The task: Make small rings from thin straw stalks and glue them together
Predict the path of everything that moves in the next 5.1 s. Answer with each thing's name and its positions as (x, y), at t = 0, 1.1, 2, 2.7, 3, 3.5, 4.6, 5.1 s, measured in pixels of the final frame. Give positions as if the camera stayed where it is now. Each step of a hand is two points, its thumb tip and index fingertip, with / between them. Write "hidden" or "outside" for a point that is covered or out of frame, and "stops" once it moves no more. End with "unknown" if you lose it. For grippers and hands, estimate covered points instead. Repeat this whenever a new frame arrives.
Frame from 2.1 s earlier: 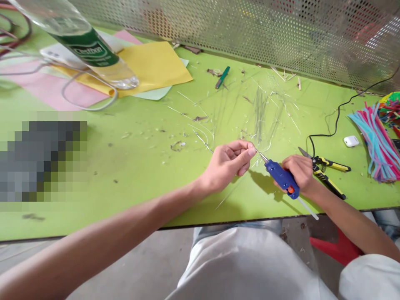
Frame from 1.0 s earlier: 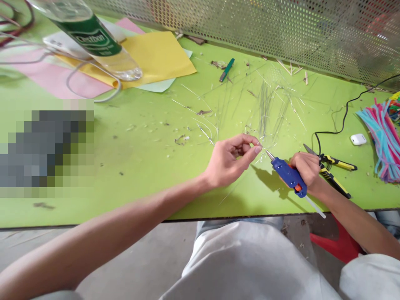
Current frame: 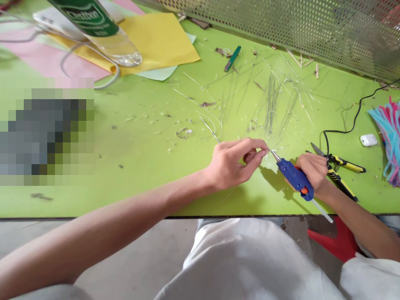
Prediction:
blue hot glue gun: (295, 178) (296, 179) (295, 174) (322, 164) (302, 179) (298, 180) (329, 130) (336, 123)
thin straw stalk with a ring: (269, 151) (269, 137) (276, 147) (277, 153) (276, 150) (271, 156) (266, 138) (265, 133)
left hand: (263, 150)/(266, 152) (275, 147)/(253, 154) (276, 155)/(262, 160) (274, 161)/(266, 157) (266, 159)/(264, 157) (266, 159)/(265, 159) (267, 141)/(257, 141) (273, 137)/(258, 137)
right hand: (289, 167)/(300, 178) (290, 170)/(290, 171) (288, 168)/(289, 168) (306, 156)/(307, 160) (291, 171)/(292, 173) (291, 169)/(292, 175) (314, 139)/(319, 133) (339, 132)/(336, 121)

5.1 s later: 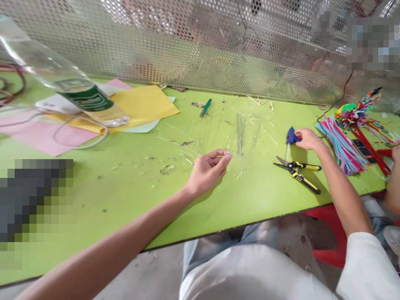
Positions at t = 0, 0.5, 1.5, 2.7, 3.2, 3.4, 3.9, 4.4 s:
thin straw stalk with a ring: (233, 155) (229, 152) (224, 152) (226, 155) (222, 151) (222, 150) (209, 148) (209, 154)
left hand: (237, 156)/(229, 160) (232, 152)/(227, 159) (230, 154)/(221, 157) (231, 155)/(222, 159) (225, 151)/(217, 155) (223, 149)/(215, 153) (211, 149)/(204, 152) (210, 153)/(204, 157)
right hand: (298, 143)/(294, 135) (265, 135)/(261, 133) (255, 148)/(253, 150) (266, 152)/(264, 153) unknown

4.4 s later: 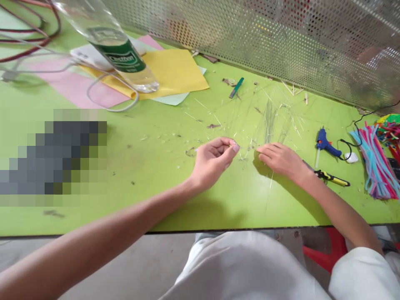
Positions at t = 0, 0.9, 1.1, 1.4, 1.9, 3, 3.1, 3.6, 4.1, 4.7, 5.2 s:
thin straw stalk with a ring: (241, 147) (242, 142) (242, 142) (245, 143) (246, 146) (249, 152) (246, 149) (232, 132) (241, 142) (246, 145) (245, 146)
small cluster of straw rings: (252, 145) (252, 145) (242, 156) (248, 153) (252, 151) (252, 159) (249, 158) (252, 148) (252, 151) (249, 152) (247, 153)
left hand: (243, 147)/(234, 148) (248, 144)/(236, 145) (249, 145)/(236, 145) (248, 145)/(240, 146) (250, 148)/(240, 151) (250, 158)/(248, 154) (246, 152)/(243, 150) (234, 134)/(229, 134) (245, 146)/(239, 143) (244, 146)/(246, 143) (248, 149)/(247, 145)
right hand: (264, 155)/(260, 158) (246, 156)/(247, 155) (244, 156)/(244, 157) (252, 150)/(252, 153) (256, 142)/(252, 140) (245, 150)/(252, 151) (248, 143)/(252, 146) (262, 159)/(259, 162) (260, 142)/(261, 145) (252, 146)/(254, 150) (248, 146)/(247, 147)

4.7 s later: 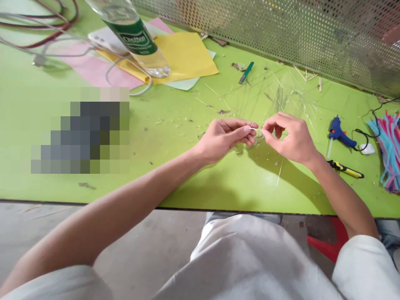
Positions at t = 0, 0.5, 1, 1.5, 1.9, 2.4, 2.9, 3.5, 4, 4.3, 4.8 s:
thin straw stalk with a ring: (256, 130) (255, 132) (257, 131) (258, 131) (258, 132) (258, 131) (259, 131) (259, 131) (259, 132) (259, 132) (266, 134)
left hand: (256, 130)/(257, 128) (259, 133)/(257, 131) (257, 129)/(256, 129) (257, 130)/(257, 129) (256, 131)/(258, 131) (254, 131)/(258, 129) (252, 139)/(259, 130) (251, 135)/(258, 131) (250, 134)/(257, 131) (252, 135)/(258, 131) (262, 134)/(262, 134)
right hand: (262, 132)/(265, 136) (258, 132)/(257, 133) (267, 138)/(265, 132) (271, 132)/(268, 136) (270, 135)/(269, 137) (273, 134)/(274, 135) (274, 133)/(274, 135) (273, 134)/(273, 135) (276, 135)/(276, 136) (276, 136)/(276, 137) (277, 137)/(273, 141)

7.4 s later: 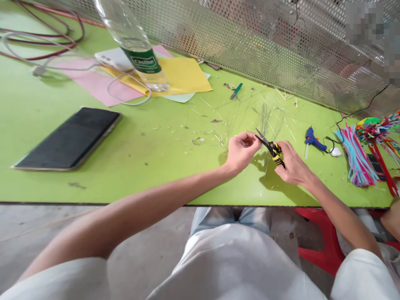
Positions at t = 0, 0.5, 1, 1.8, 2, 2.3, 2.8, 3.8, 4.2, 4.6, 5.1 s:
yellow and black snips: (274, 152) (269, 151) (275, 152) (288, 142) (311, 136) (303, 149) stops
thin straw stalk with a ring: (261, 140) (260, 141) (263, 142) (268, 143) (268, 140) (265, 135) (253, 131) (249, 139) (251, 140) (250, 140) (253, 147)
left hand: (263, 141)/(259, 142) (263, 141)/(261, 141) (266, 142)/(261, 144) (273, 144)/(262, 146) (273, 140)/(263, 144) (268, 134)/(260, 136) (258, 128)/(247, 124) (253, 144)/(244, 141) (237, 145)/(237, 144) (251, 138)/(246, 143) (254, 143)/(248, 144)
right hand: (276, 166)/(271, 146) (265, 163)/(274, 139) (271, 161)/(270, 148) (282, 143)/(286, 148) (301, 140)/(311, 136) (294, 152)/(307, 145) (250, 137)/(252, 130) (252, 143)/(250, 139) (256, 142)/(253, 142) (257, 145)/(252, 146) (257, 149)/(258, 154)

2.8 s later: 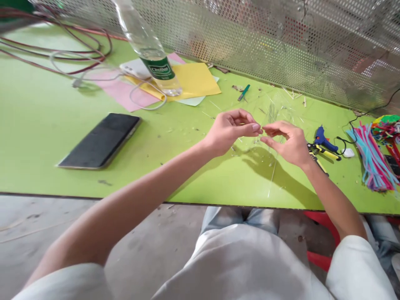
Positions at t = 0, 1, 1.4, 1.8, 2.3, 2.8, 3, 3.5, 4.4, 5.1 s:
thin straw stalk with a ring: (261, 133) (257, 141) (258, 141) (258, 141) (260, 148) (258, 144) stops
left hand: (265, 130)/(254, 125) (260, 145)/(252, 143) (245, 146)/(245, 145) (258, 139)/(254, 144) (262, 144)/(255, 145) (258, 141)/(252, 144) (257, 140)/(251, 142) (256, 141)/(251, 143) (259, 141)/(257, 144) (257, 139)/(257, 144)
right hand: (257, 138)/(259, 131) (259, 144)/(257, 140) (264, 143)/(261, 143) (264, 146)/(260, 147) (265, 150)/(265, 155) (261, 147)/(263, 148) (261, 144)/(261, 143) stops

